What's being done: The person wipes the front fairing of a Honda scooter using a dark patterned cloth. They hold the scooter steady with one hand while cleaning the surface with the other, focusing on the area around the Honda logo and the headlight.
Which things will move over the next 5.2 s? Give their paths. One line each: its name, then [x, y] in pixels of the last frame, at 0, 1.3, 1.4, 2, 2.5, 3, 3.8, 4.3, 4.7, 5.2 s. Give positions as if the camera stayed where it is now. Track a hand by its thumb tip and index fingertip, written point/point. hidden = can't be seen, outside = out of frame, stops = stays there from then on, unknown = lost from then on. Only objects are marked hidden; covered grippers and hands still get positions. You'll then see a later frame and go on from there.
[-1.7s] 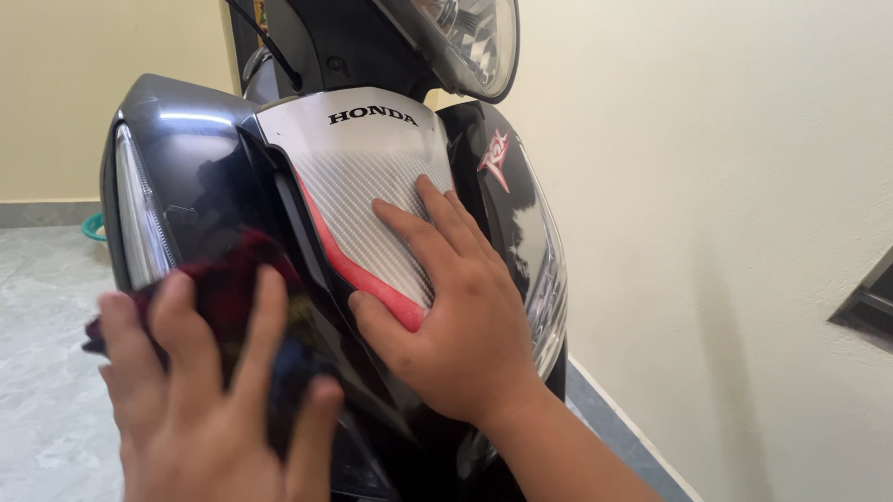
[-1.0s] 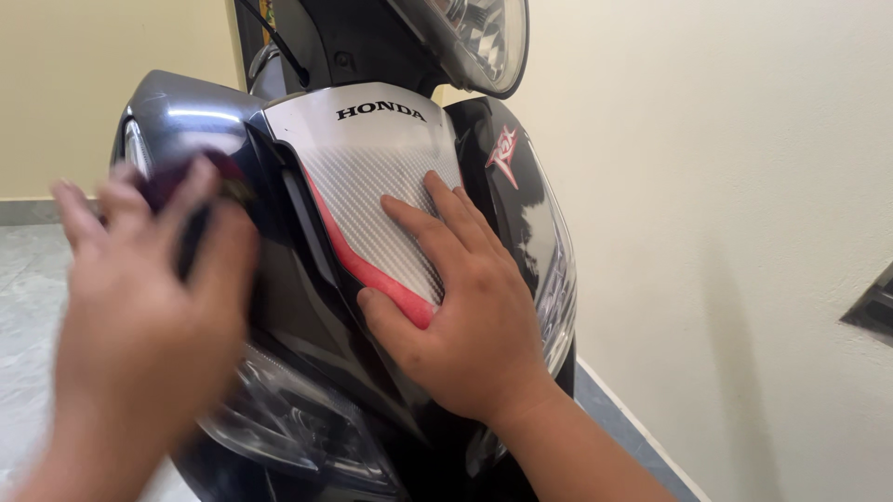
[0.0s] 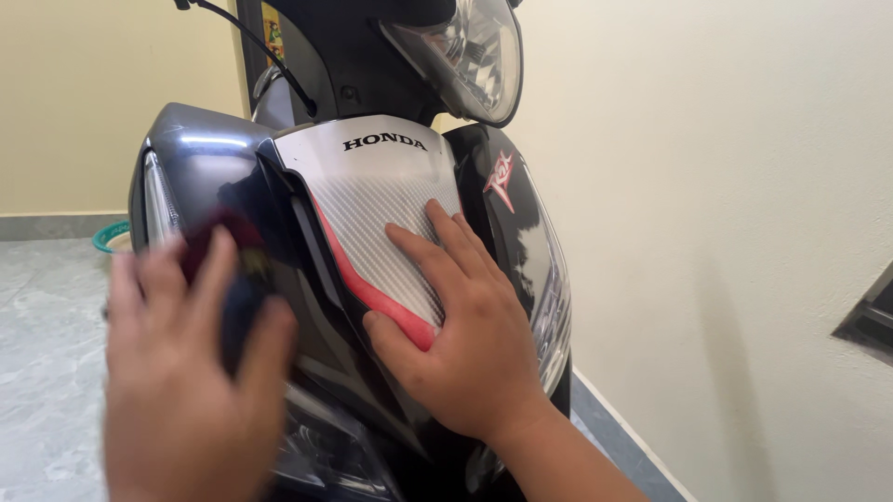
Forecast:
dark patterned cloth: [216, 286] [236, 291] [250, 359] [220, 266] [214, 281] [237, 304] [185, 164] [180, 237] [227, 291] [211, 246]
left hand: [281, 311]/[222, 238] [316, 331]/[258, 253] [337, 405]/[296, 320] [275, 302]/[268, 230] [258, 306]/[241, 238] [306, 345]/[271, 262] [196, 147]/[192, 157] [193, 245]/[180, 202] [296, 320]/[261, 243] [265, 282]/[241, 212]

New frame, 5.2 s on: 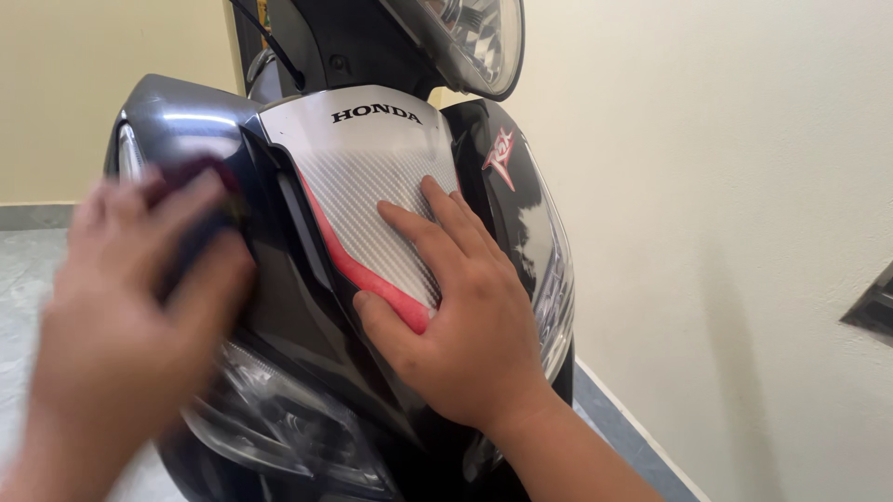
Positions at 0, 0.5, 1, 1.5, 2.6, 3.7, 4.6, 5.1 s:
dark patterned cloth: [181, 223] [209, 291] [229, 333] [234, 343] [188, 259] [158, 173] [185, 242] [188, 253]
left hand: [242, 262]/[216, 186] [260, 355]/[246, 250] [311, 410]/[297, 305] [325, 391]/[282, 304] [230, 298]/[205, 221] [200, 191]/[168, 140] [235, 279]/[208, 202] [234, 289]/[213, 211]

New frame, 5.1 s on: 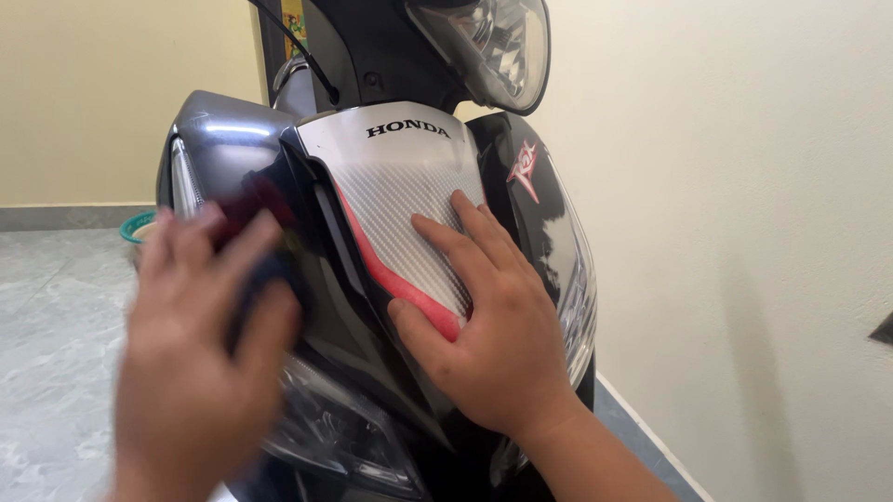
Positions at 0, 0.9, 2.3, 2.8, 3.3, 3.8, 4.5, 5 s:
dark patterned cloth: [244, 262] [278, 349] [250, 292] [240, 293] [239, 264] [228, 258] [292, 362] [283, 349]
left hand: [283, 296]/[265, 224] [359, 403]/[331, 322] [316, 319]/[251, 241] [321, 341]/[221, 278] [320, 305]/[224, 215] [300, 284]/[214, 220] [388, 392]/[298, 299] [373, 376]/[273, 282]

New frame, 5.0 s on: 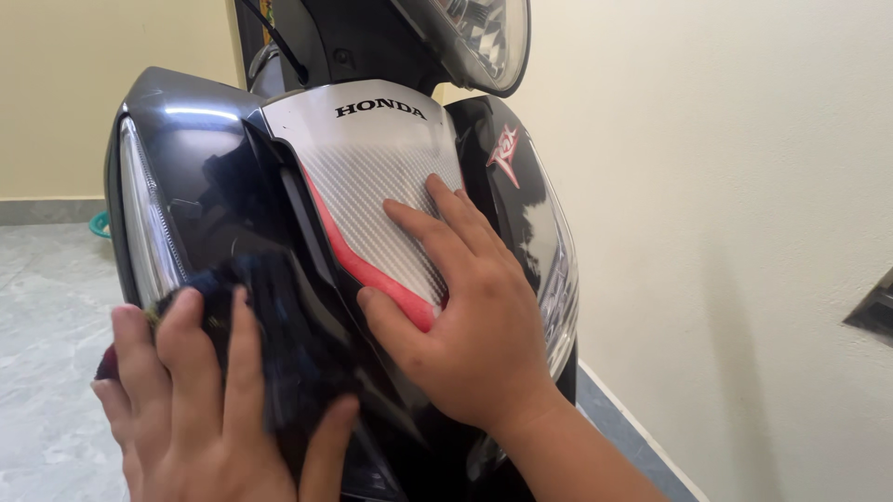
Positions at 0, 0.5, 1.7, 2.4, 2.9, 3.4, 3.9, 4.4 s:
dark patterned cloth: [240, 349] [232, 342] [221, 298] [182, 207] [182, 206] [198, 201] [189, 197] [183, 193]
left hand: [342, 375]/[227, 276] [317, 354]/[197, 265] [300, 342]/[236, 231] [259, 224]/[171, 156] [232, 231]/[171, 165] [219, 204]/[161, 142] [254, 214]/[205, 154] [231, 207]/[209, 157]

